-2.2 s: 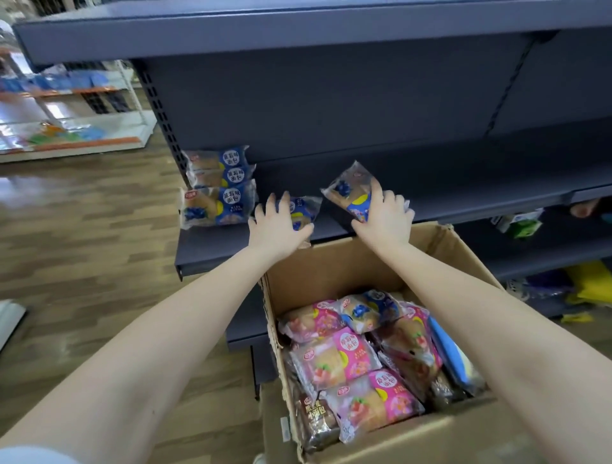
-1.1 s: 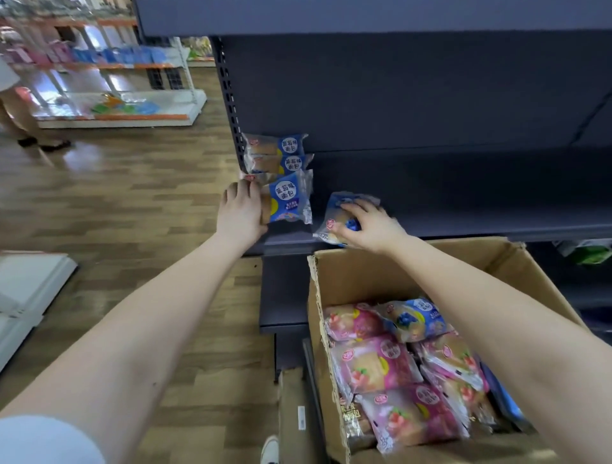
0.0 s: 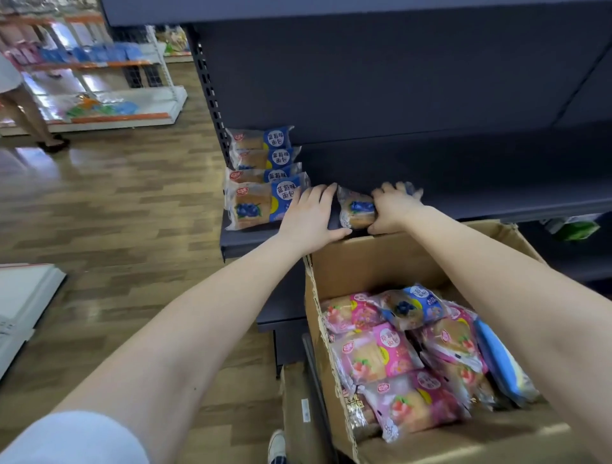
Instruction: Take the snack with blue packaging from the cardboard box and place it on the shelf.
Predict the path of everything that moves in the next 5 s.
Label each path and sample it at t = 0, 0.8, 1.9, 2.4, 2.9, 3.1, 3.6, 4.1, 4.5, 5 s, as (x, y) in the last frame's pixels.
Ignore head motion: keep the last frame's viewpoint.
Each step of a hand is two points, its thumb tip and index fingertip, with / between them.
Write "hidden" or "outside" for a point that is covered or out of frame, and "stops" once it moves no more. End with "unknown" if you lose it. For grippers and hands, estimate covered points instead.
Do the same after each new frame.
blue blueberry bread packet: (368, 208) (347, 149) (322, 141) (326, 145) stops
blue blueberry bread packet: (409, 306) (409, 306) (409, 306) (409, 306) (409, 306) (409, 306) (412, 305) (423, 305) (429, 303) (430, 226)
blue blueberry bread packet: (504, 362) (504, 362) (504, 362) (504, 362) (504, 362) (504, 362) (504, 362) (498, 358) (492, 327) (493, 268)
left hand: (349, 227)/(334, 179) (327, 168)/(306, 117) (290, 153)/(271, 130) (390, 195)/(370, 158) (429, 297)/(404, 262) (428, 314)/(406, 276) (405, 330)/(404, 303) (408, 319)/(403, 307) (429, 284)/(425, 283) (432, 199)/(427, 203)
right hand: (371, 231)/(375, 197) (348, 173)/(352, 136) (330, 156)/(327, 122) (413, 204)/(412, 168) (455, 300)/(449, 265) (464, 315)/(465, 281) (466, 336)/(469, 308) (471, 319)/(490, 319) (475, 283)/(496, 289) (486, 218)/(518, 224)

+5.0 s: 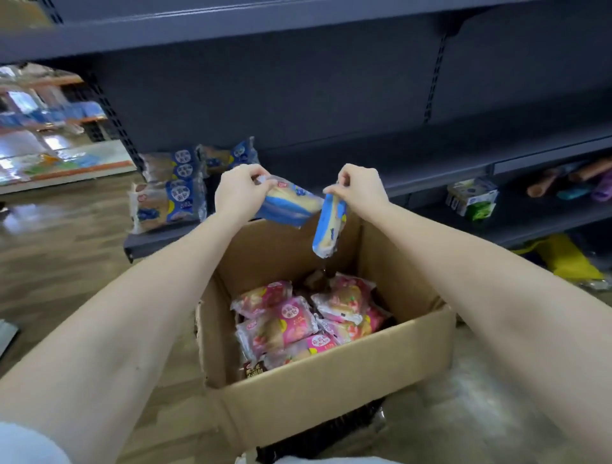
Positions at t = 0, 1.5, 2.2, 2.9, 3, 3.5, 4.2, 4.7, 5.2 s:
blue blueberry bread packet: (288, 202) (272, 193) (268, 200) (264, 207) stops
blue blueberry bread packet: (330, 224) (319, 191) (289, 191) (262, 208) (259, 212) (239, 184) (241, 169) (233, 167) (232, 165)
left hand: (273, 177)/(272, 181) (270, 211)/(264, 198) (270, 185)/(262, 183) (228, 184)/(235, 192) (224, 192)/(231, 196) (197, 159)/(199, 164) (205, 187)/(194, 172) stops
right hand: (324, 188)/(344, 188) (337, 201)/(343, 180) (311, 180)/(316, 163) (275, 233)/(257, 186) (275, 232)/(255, 189) (249, 204)/(239, 150) (249, 174)/(234, 148) (230, 182)/(226, 151) (211, 179)/(215, 158)

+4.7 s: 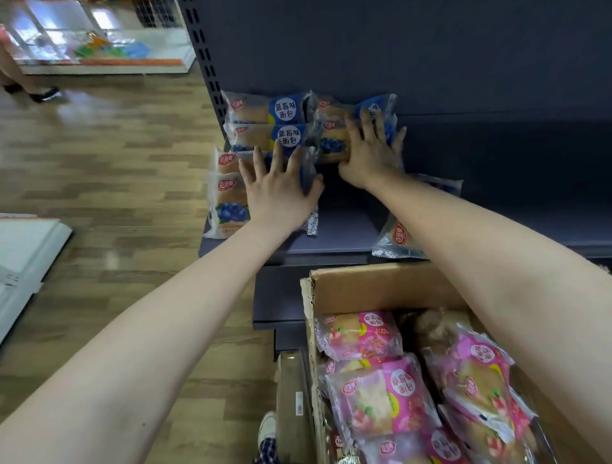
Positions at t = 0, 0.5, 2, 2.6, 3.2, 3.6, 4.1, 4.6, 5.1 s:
blue blueberry bread packet: (406, 230) (406, 230) (459, 229) (428, 210) (374, 166) (360, 163) (358, 163) (358, 162) (353, 165)
left hand: (318, 175)/(298, 144) (318, 176)/(301, 146) (434, 272)/(452, 200) (392, 205)/(383, 187) (319, 195)/(310, 167) (315, 203)/(290, 172) (313, 202)/(288, 174) (317, 200)/(292, 163) (358, 205)/(328, 163)
right hand: (346, 164)/(351, 113) (324, 158)/(333, 121) (485, 263)/(470, 195) (453, 251)/(457, 188) (395, 199)/(396, 136) (364, 186)/(359, 137) (333, 194)/(329, 148) (323, 188)/(332, 146) (414, 188)/(413, 150)

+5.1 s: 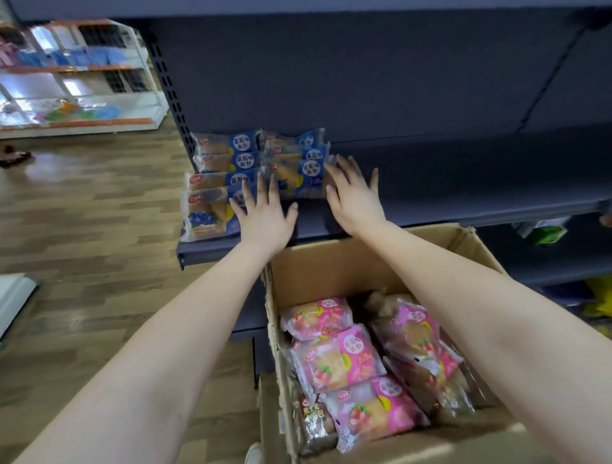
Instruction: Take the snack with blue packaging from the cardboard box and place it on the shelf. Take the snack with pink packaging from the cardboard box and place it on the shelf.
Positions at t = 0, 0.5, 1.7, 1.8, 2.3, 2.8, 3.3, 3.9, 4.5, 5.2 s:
pink strawberry bread packet: (337, 361) (337, 361) (345, 354) (347, 353) (351, 355) (355, 337) (351, 345) (352, 304) (363, 211) (369, 212)
pink strawberry bread packet: (409, 332) (409, 332) (406, 336) (406, 336) (411, 339) (420, 332) (412, 331) (408, 275) (434, 199) (420, 202)
left hand: (296, 200)/(272, 174) (385, 258)/(379, 234) (349, 392)/(343, 325) (349, 393)/(343, 326) (361, 380)/(352, 328) (372, 351)/(350, 311) (372, 365)/(348, 320) (385, 323)/(346, 290) (392, 216)/(351, 194) (400, 194)/(363, 176)
right hand: (332, 184)/(329, 160) (395, 255)/(386, 243) (429, 366)/(390, 325) (424, 369)/(392, 323) (389, 340)/(403, 312) (398, 315)/(421, 299) (390, 311)/(411, 306) (397, 260)/(394, 244) (425, 167)/(436, 178) (431, 186)/(432, 175)

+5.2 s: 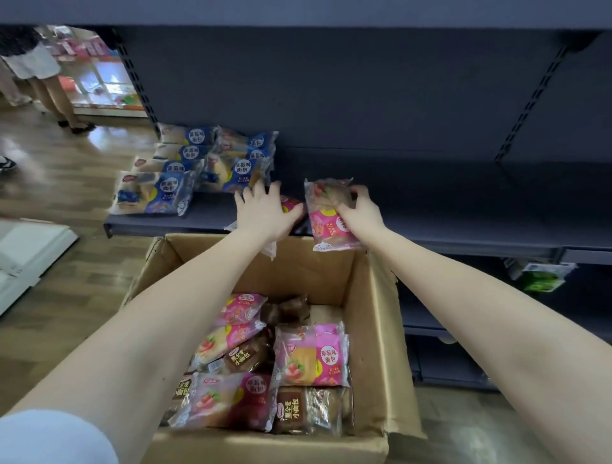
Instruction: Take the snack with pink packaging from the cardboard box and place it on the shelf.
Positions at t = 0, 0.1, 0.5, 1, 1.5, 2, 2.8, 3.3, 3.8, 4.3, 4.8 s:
pink strawberry bread packet: (279, 215) (274, 227) stops
pink strawberry bread packet: (332, 214) (334, 210) (336, 209) (329, 209) (322, 201) (310, 191) (305, 146) (311, 155) (304, 150) stops
left hand: (301, 201)/(276, 179) (303, 192)/(278, 171) (327, 174)/(309, 167) (300, 180)/(294, 179) (293, 192)/(295, 196) (274, 183)/(275, 181) (265, 147)/(264, 146) (261, 172)/(253, 152) stops
right hand: (336, 198)/(349, 189) (336, 195)/(350, 185) (334, 199)/(340, 169) (337, 206)/(346, 167) (341, 230)/(339, 175) (336, 219)/(336, 164) (319, 170)/(325, 134) (325, 163)/(326, 141) (319, 167)/(316, 136) (311, 164)/(314, 151) (312, 167)/(315, 148)

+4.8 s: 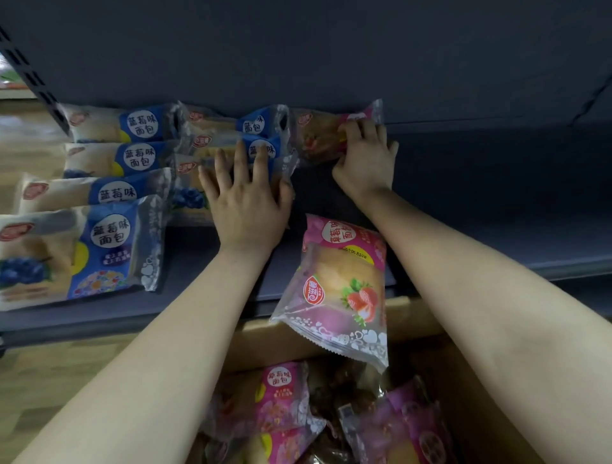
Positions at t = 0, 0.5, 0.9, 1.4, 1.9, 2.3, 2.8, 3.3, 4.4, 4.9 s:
pink strawberry bread packet: (337, 287) (337, 287) (337, 287) (337, 287) (333, 284) (325, 240) (334, 214) (356, 168) (361, 151) (369, 171)
pink strawberry bread packet: (335, 133) (340, 128) (351, 123) (384, 128) stops
left hand: (281, 179)/(257, 147) (280, 180)/(256, 148) (281, 180)/(257, 148) (280, 174)/(277, 154) (322, 302)/(293, 285) (280, 191)/(308, 187) (262, 163)/(299, 151) (289, 203)/(256, 165) (292, 199)/(260, 169) (292, 371)/(302, 343)
right hand: (350, 159)/(348, 127) (353, 155)/(346, 129) (338, 139)/(324, 124) (343, 207)/(332, 187) (351, 247)/(325, 207) (361, 277)/(333, 186) (362, 252)/(352, 163) (372, 198)/(366, 134) (387, 181)/(369, 123) (349, 357)/(347, 348)

